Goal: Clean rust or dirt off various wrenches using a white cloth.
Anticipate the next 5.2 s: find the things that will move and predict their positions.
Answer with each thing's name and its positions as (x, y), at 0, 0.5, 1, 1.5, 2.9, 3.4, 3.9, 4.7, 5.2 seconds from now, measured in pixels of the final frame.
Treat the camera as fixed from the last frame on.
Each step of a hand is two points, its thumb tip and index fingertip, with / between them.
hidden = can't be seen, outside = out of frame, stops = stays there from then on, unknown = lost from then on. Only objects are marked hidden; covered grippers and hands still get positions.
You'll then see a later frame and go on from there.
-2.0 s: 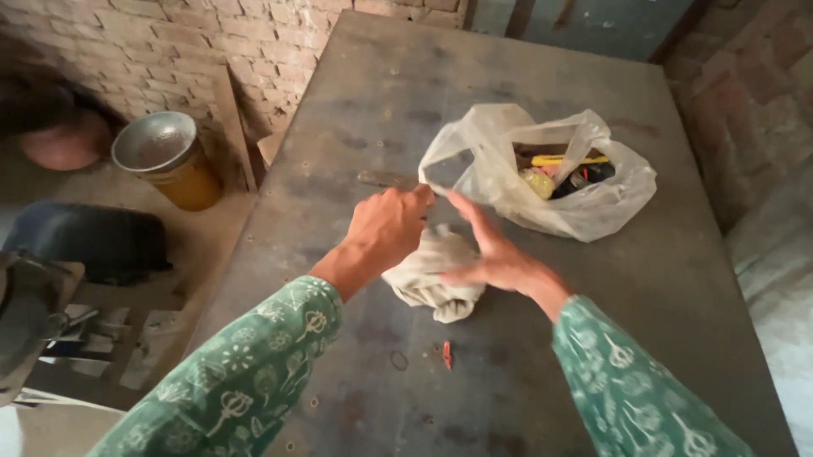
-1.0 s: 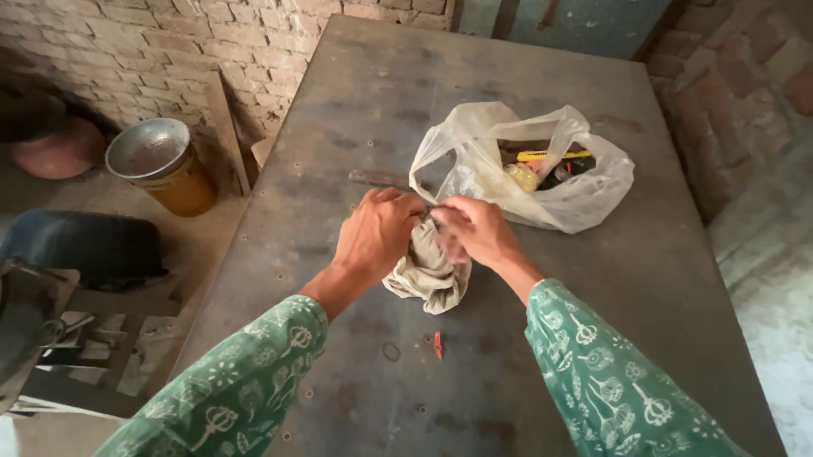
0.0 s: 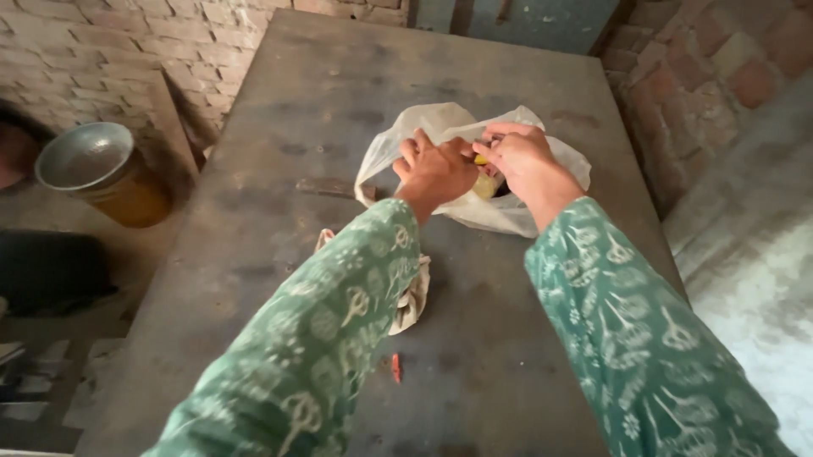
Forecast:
white cloth rag: (409, 294) (409, 294) (409, 294) (409, 294) (409, 294) (394, 274) (414, 265) (360, 266) (368, 260)
rusty flat metal bar: (330, 188) (330, 188) (330, 188) hidden (388, 244) (417, 242) (434, 221) (399, 232) hidden
translucent plastic bag of tools: (480, 175) (516, 171) (483, 173) stops
left hand: (480, 167)/(472, 150) (449, 166)/(449, 153) (366, 127)/(363, 120) (355, 216)/(349, 172) (389, 219)/(390, 206) (348, 305)/(358, 300) (379, 281)/(379, 273) (357, 236)/(349, 198) (394, 237)/(390, 214)
right hand: (492, 146)/(487, 131) (501, 145)/(507, 133) (429, 161)/(412, 165) (389, 209)/(394, 165) (388, 193)/(382, 197) (415, 200)/(411, 202) (424, 180)/(427, 190) (393, 245)/(391, 227) (402, 254)/(400, 244)

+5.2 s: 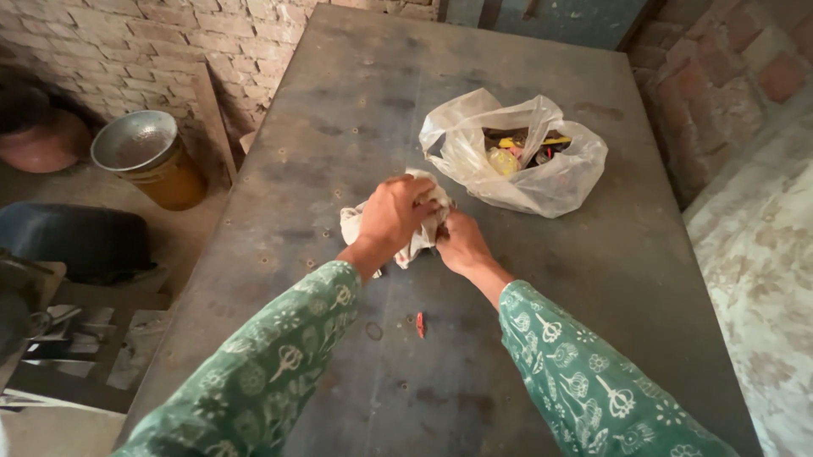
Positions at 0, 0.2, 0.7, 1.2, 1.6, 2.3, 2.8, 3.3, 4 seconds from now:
white cloth rag: (409, 226) (411, 223) (416, 233) (416, 242) (416, 244) (414, 247) (431, 250) (432, 247) (443, 225)
rusty flat metal bar: hidden hidden hidden hidden hidden (455, 217) (479, 185) (467, 195) (473, 176)
left hand: (434, 205)/(431, 185) (434, 201)/(431, 191) (431, 191)/(423, 194) (430, 197)/(419, 186) (441, 206)/(440, 205) (390, 212)/(387, 204) (449, 206)/(446, 188) (440, 204)/(435, 191) (454, 205)/(438, 191)
right hand: (435, 228)/(433, 220) (438, 231)/(439, 223) (433, 232)/(436, 221) (444, 211)/(426, 218) (437, 225)/(441, 220) (448, 197)/(453, 203) (493, 155)/(476, 152) (460, 184)/(455, 183) (482, 153)/(482, 166)

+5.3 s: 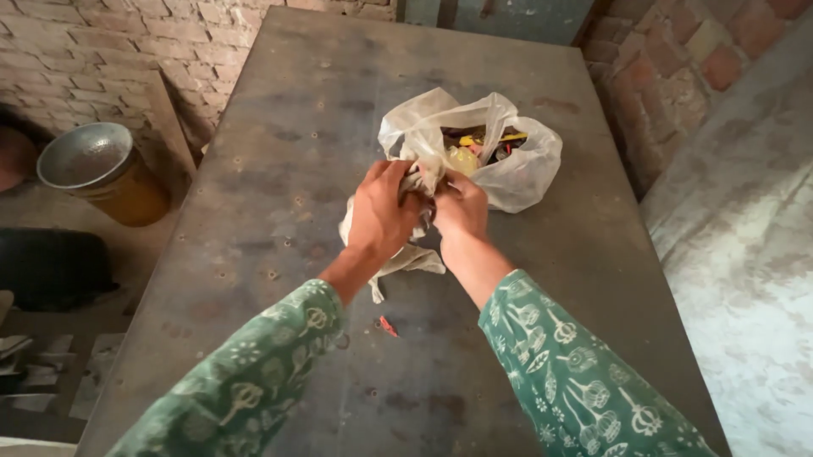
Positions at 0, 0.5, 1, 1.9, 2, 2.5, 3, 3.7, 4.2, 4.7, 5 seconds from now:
white cloth rag: (406, 235) (405, 233) (397, 229) (358, 219) (356, 220) (396, 184) (387, 189) (396, 194) (400, 199) (369, 239) (384, 252)
rusty flat metal bar: hidden hidden hidden (389, 193) (384, 188) (412, 203) (412, 201) (412, 169) (419, 182) (425, 195) (427, 202)
left hand: (415, 196)/(410, 166) (404, 199)/(406, 172) (388, 188)/(391, 160) (351, 145)/(342, 143) (347, 136)/(338, 139) (386, 196)/(403, 169) (375, 193)/(395, 160) (409, 225)/(422, 196) (413, 223)/(432, 194) (387, 181)/(396, 170) (401, 183)/(411, 170)
right hand: (428, 176)/(427, 173) (431, 168)/(436, 164) (426, 161)/(431, 156) (373, 208)/(387, 218) (370, 190)/(380, 205) (445, 148)/(393, 166) (452, 143)/(391, 175) (468, 138)/(405, 152) (484, 145)/(420, 159) (472, 138)/(407, 169) (465, 145)/(411, 177)

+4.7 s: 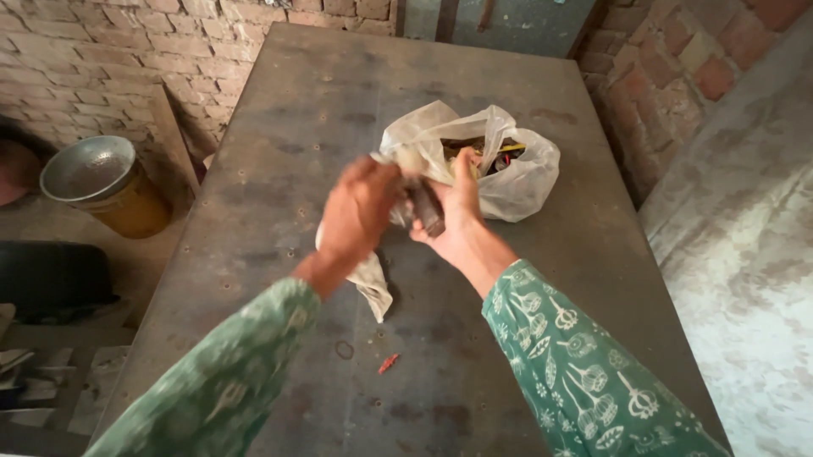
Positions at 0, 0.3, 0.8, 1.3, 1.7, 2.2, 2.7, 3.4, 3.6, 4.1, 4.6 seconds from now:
white cloth rag: (368, 248) (384, 261) (383, 262) (394, 262) (382, 232) (374, 243) (362, 232) (386, 194) (399, 258) (373, 244) (388, 245)
rusty flat metal bar: (424, 203) (426, 210) (430, 220) (414, 199) (402, 183) (411, 187) (403, 179) (398, 190) (397, 193) (394, 200) (414, 196)
left hand: (387, 190)/(395, 179) (401, 192)/(411, 179) (411, 216)/(426, 190) (417, 218)/(430, 203) (377, 152)/(368, 145) (383, 163)/(381, 159) (364, 150)/(373, 142) (409, 220)/(421, 199) (410, 203)/(423, 185) (370, 155)/(365, 153) (397, 177)/(395, 164)
right hand: (470, 147)/(406, 178) (463, 154)/(410, 186) (469, 146)/(416, 179) (480, 155)/(420, 173) (417, 161)/(415, 170) (425, 172)/(405, 168) (443, 157)/(398, 166) (461, 163)/(427, 178) (459, 172)/(428, 198) (406, 190)/(404, 192) (424, 177)/(413, 172)

